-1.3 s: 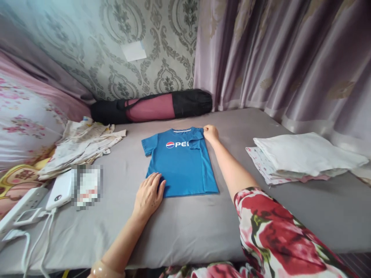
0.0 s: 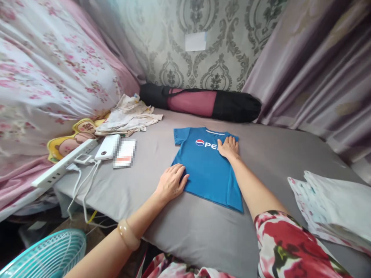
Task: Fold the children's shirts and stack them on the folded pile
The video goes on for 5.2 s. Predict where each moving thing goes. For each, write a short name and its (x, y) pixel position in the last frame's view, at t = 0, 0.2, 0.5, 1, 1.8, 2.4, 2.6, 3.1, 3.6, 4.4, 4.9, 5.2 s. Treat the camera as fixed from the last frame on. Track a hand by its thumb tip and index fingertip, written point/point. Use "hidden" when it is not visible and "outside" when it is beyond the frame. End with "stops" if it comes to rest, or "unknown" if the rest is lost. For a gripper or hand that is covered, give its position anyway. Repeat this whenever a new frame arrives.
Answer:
left hand: (188, 176)/(188, 169) (185, 172)/(185, 167) (172, 167)/(172, 164) (171, 168)/(171, 167) (180, 173)/(182, 172) (187, 180)/(189, 179) (189, 180)/(189, 180) (183, 175)/(191, 171) (185, 178)/(193, 173) (192, 182)/(196, 171) (181, 169)/(185, 163) (176, 167)/(180, 161)
right hand: (220, 140)/(229, 137) (218, 138)/(225, 136) (193, 133)/(191, 135) (168, 137)/(173, 134) (202, 134)/(202, 128) (211, 141)/(211, 133) (213, 140)/(211, 137) (202, 128)/(202, 128) (201, 129)/(201, 128) (193, 133)/(197, 129) (191, 139)/(198, 134) (189, 142)/(195, 136)

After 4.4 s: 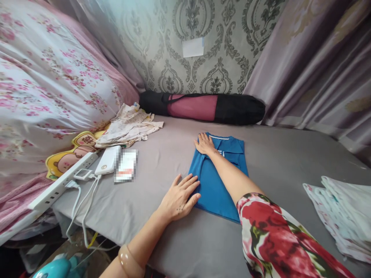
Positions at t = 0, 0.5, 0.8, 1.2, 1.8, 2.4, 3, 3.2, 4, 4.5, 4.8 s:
left hand: (199, 196)/(202, 183) (186, 181)/(190, 174) (180, 179)/(185, 172) (179, 179)/(183, 171) (178, 178)/(182, 171) (182, 181)/(186, 173) (191, 188)/(197, 181) (191, 188)/(197, 181) (192, 189)/(198, 181) (193, 190)/(199, 182) (195, 192)/(201, 182)
right hand: (195, 140)/(200, 134) (194, 146)/(201, 140) (192, 149)/(197, 142) (188, 157)/(195, 149) (183, 170)/(191, 159) (197, 162)/(193, 157) (215, 137)/(218, 135) (216, 139)/(217, 139) (202, 146)/(199, 144) (199, 140)/(201, 135) (195, 141)/(201, 135)

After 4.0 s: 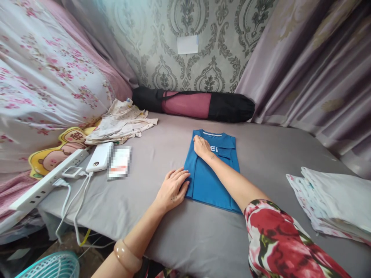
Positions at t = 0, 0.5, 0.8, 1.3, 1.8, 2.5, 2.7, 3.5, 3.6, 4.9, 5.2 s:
blue Pepsi children's T-shirt: (213, 168) (213, 168) (213, 168) (213, 168) (213, 168) (213, 168) (213, 168) (214, 165) (213, 165) (213, 161) (212, 161)
left hand: (187, 182)/(193, 175) (188, 183)/(194, 176) (190, 185)/(196, 176) (192, 186)/(197, 177) (192, 187)/(196, 177) (198, 194)/(197, 184) (199, 203)/(198, 190) (200, 190)/(196, 190) (199, 194)/(198, 189) (188, 171)/(185, 173) (187, 170)/(182, 166)
right hand: (196, 142)/(193, 140) (194, 136)/(195, 131) (190, 137)/(195, 132) (191, 137)/(195, 132) (191, 141)/(194, 136) (225, 204)/(225, 182) (223, 207)/(224, 186) (230, 204)/(222, 193) (237, 204)/(225, 191) (243, 188)/(239, 177) (243, 188)/(237, 179)

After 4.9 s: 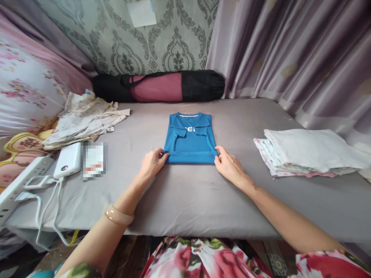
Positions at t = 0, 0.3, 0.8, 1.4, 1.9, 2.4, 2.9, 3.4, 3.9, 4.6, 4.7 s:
blue Pepsi children's T-shirt: (190, 140) (190, 140) (190, 139) (190, 139) (190, 139) (190, 139) (190, 139) (190, 139) (190, 138) (192, 158) (191, 156)
left hand: (168, 154)/(166, 157) (167, 153)/(162, 151) (186, 169)/(187, 156) (182, 162)/(183, 152) (180, 160)/(181, 150) unknown
right hand: (218, 157)/(215, 149) (219, 157)/(214, 151) (188, 171)/(186, 157) (189, 166)/(188, 154) (192, 164)/(190, 152) (200, 154)/(205, 143) (190, 162)/(190, 154) (191, 161)/(190, 159) (214, 157)/(201, 148) (230, 181)/(209, 176) (228, 180)/(212, 175)

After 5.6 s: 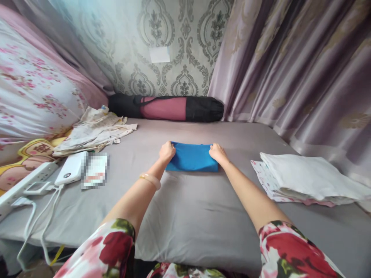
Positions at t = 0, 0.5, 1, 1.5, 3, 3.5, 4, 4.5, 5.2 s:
left hand: (172, 145)/(173, 147) (173, 144)/(172, 146) (172, 143)/(169, 147) (171, 161)/(168, 157) (188, 156)/(190, 152) (191, 154)/(190, 146) (191, 153)/(185, 144) (188, 150)/(180, 144) (180, 154)/(176, 146)
right hand: (211, 147)/(210, 148) (211, 145)/(212, 147) (214, 145)/(214, 148) (213, 161)/(216, 158) (194, 156)/(192, 150) (193, 154)/(191, 147) (196, 152)/(199, 145) (201, 150)/(207, 145) (203, 155)/(207, 148)

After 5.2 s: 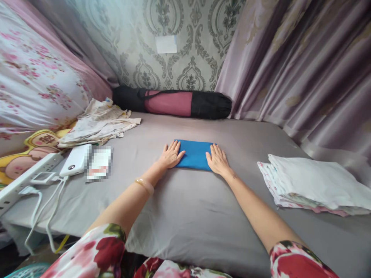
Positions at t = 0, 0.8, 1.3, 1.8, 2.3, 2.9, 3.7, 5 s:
left hand: (184, 151)/(180, 143) (193, 150)/(191, 143) (192, 150)/(193, 143) (186, 152)/(184, 146) (190, 150)/(186, 144) (190, 148)/(185, 142) (185, 144)/(185, 140) (180, 144)/(183, 142)
right hand: (208, 153)/(212, 146) (200, 149)/(202, 143) (195, 150)/(194, 143) (189, 154)/(191, 146) (195, 151)/(197, 143) (202, 150)/(204, 143) (205, 147)/(209, 142) (207, 146)/(207, 143)

